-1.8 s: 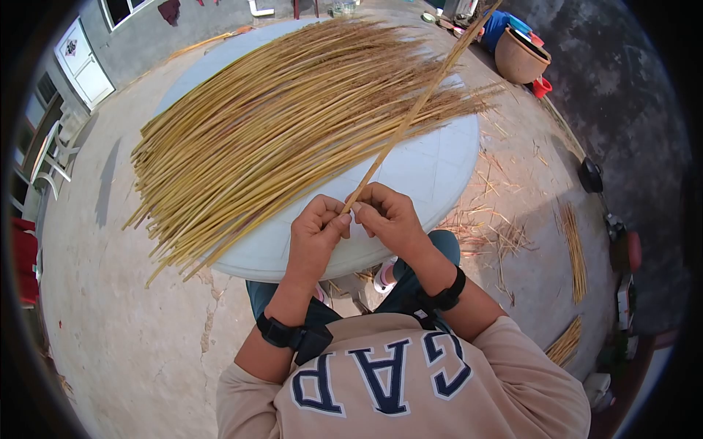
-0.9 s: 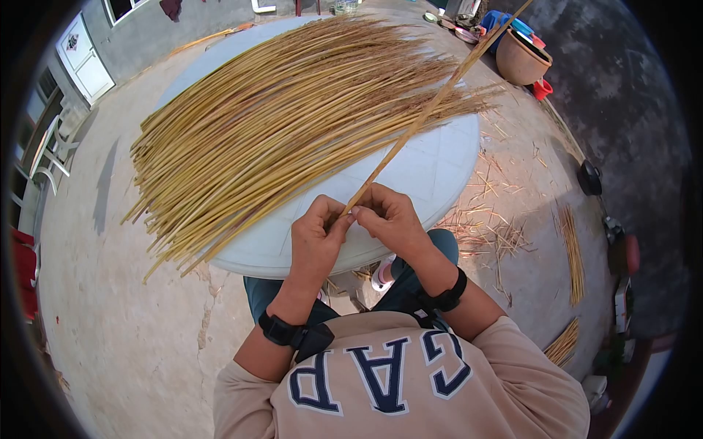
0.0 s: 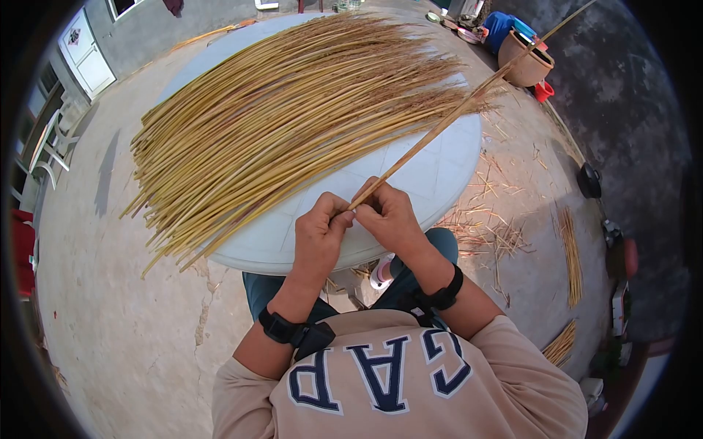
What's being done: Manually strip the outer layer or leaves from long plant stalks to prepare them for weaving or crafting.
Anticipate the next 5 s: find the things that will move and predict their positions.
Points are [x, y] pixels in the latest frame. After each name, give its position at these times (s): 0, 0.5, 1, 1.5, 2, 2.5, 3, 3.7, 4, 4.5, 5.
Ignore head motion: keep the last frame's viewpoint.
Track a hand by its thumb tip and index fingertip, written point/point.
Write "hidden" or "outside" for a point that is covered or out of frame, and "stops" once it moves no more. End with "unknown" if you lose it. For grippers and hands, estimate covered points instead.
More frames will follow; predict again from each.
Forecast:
long yellow reed stalk: [456, 113] [430, 94] [452, 97] [462, 103] [379, 82] [372, 77] [327, 82] [215, 82] [299, 73] [286, 96] [200, 137]
thin dry leaf strip: hidden hidden hidden hidden [412, 92] [409, 94] [470, 116] [576, 178] hidden hidden hidden
left hand: [349, 212]/[349, 214] [346, 209]/[345, 213] [347, 210]/[344, 212] [348, 210]/[346, 215] [333, 198]/[335, 204] [323, 194]/[334, 196] [307, 188]/[318, 195] [240, 178]/[254, 184] [308, 184]/[322, 183] [296, 185]/[309, 170] [259, 190]/[263, 189]
right hand: [358, 208]/[360, 202] [363, 187]/[361, 181] [388, 165]/[376, 170] [392, 173]/[378, 169] [373, 169]/[362, 166] [383, 186]/[374, 199] [516, 152]/[503, 161] [564, 178]/[561, 171] [431, 163]/[418, 157] [335, 233]/[337, 231] [331, 249]/[337, 244]

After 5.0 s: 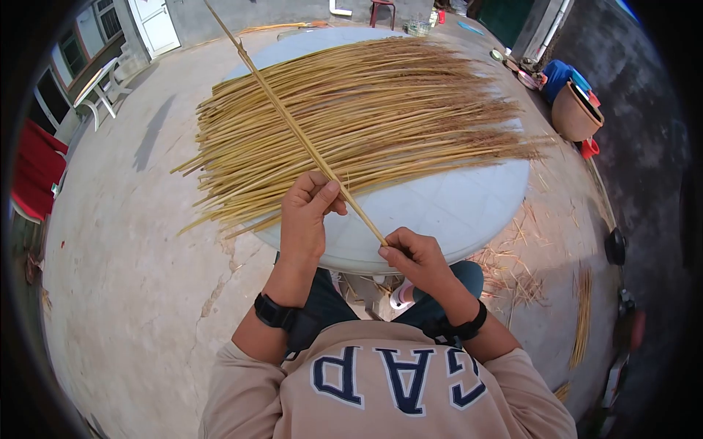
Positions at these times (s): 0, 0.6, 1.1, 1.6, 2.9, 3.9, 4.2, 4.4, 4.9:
long yellow reed stalk: [288, 119] [278, 111] [423, 101] [419, 104] [394, 88] [434, 108] [415, 98] [374, 90] [363, 102]
long brownish leaf sheath: hidden [279, 162] [297, 171] [291, 198] [278, 188] [187, 212] [209, 216] [250, 250] [411, 248]
left hand: [334, 182]/[337, 182] [332, 187]/[340, 188] [351, 202]/[357, 202] [375, 227]/[375, 226] [300, 198]/[321, 237] [191, 219]/[204, 241] [196, 225]/[182, 206] [300, 221]/[299, 202] [406, 206]/[401, 212]
right hand: [383, 252]/[388, 249] [399, 229]/[396, 237] [433, 204]/[419, 214] [438, 201]/[423, 210] [464, 201]/[445, 216] [469, 210]/[455, 230] [446, 210]/[433, 232] [428, 219]/[415, 241] [414, 237]/[402, 252]

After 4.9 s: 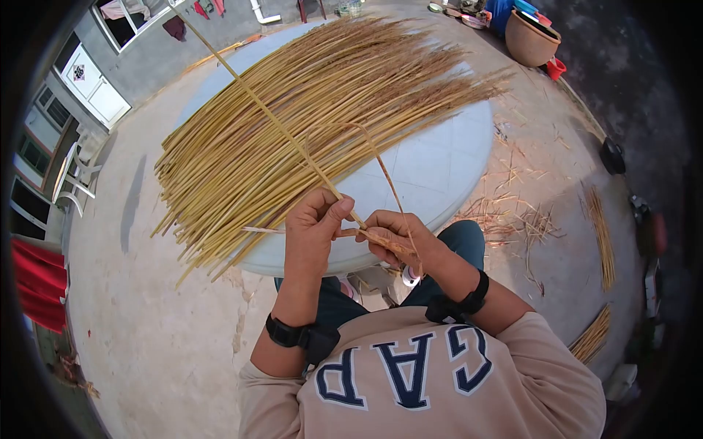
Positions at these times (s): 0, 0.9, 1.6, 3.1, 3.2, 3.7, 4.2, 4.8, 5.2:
long yellow reed stalk: [270, 115] [416, 85] [297, 111] [205, 211] [214, 172] [237, 170] [181, 142] [223, 101] hidden
long brownish leaf sheath: [373, 236] [242, 208] [143, 289] [196, 236] [199, 233] [211, 220] stops
left hand: [349, 199]/[348, 206] [256, 207]/[266, 214] [164, 287]/[169, 265] [235, 217]/[254, 201] [242, 191]/[256, 172] [253, 175]/[268, 167] [215, 193]/[225, 188] [203, 209]/[203, 205] [230, 211]/[224, 208]
right hand: [368, 226]/[364, 243] [414, 173]/[404, 190] [368, 217]/[357, 225] [370, 236]/[368, 234] [365, 266]/[360, 258] [368, 281]/[360, 272] [488, 150]/[490, 137] [373, 209]/[366, 194] [368, 208]/[362, 197]

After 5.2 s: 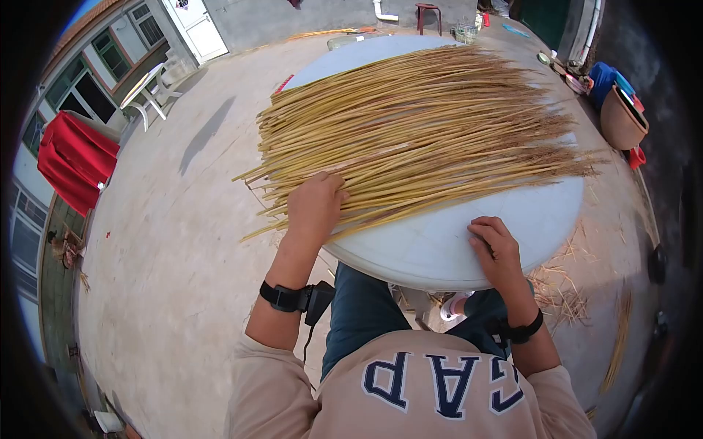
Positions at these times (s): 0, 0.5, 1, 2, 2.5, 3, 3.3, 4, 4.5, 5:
long brownish leaf sheath: [354, 199] [354, 199] [347, 161] [223, 327] hidden hidden hidden hidden hidden hidden
pile of yellow reed stalks: [409, 137] [409, 137] [409, 137] [409, 137] [409, 140] [408, 142] [413, 142] [409, 144] [423, 142] [423, 142]
yellow reed stalk with tassel: hidden hidden hidden hidden hidden hidden hidden hidden [418, 107] [433, 111]
left hand: [345, 192]/[339, 186] [237, 181]/[241, 174] [255, 193]/[256, 192] [202, 327]/[193, 325] [236, 213]/[242, 196] [311, 160]/[299, 137] [340, 177]/[333, 147] [339, 146]/[337, 131] [323, 122]/[322, 124] [313, 139]/[316, 139]

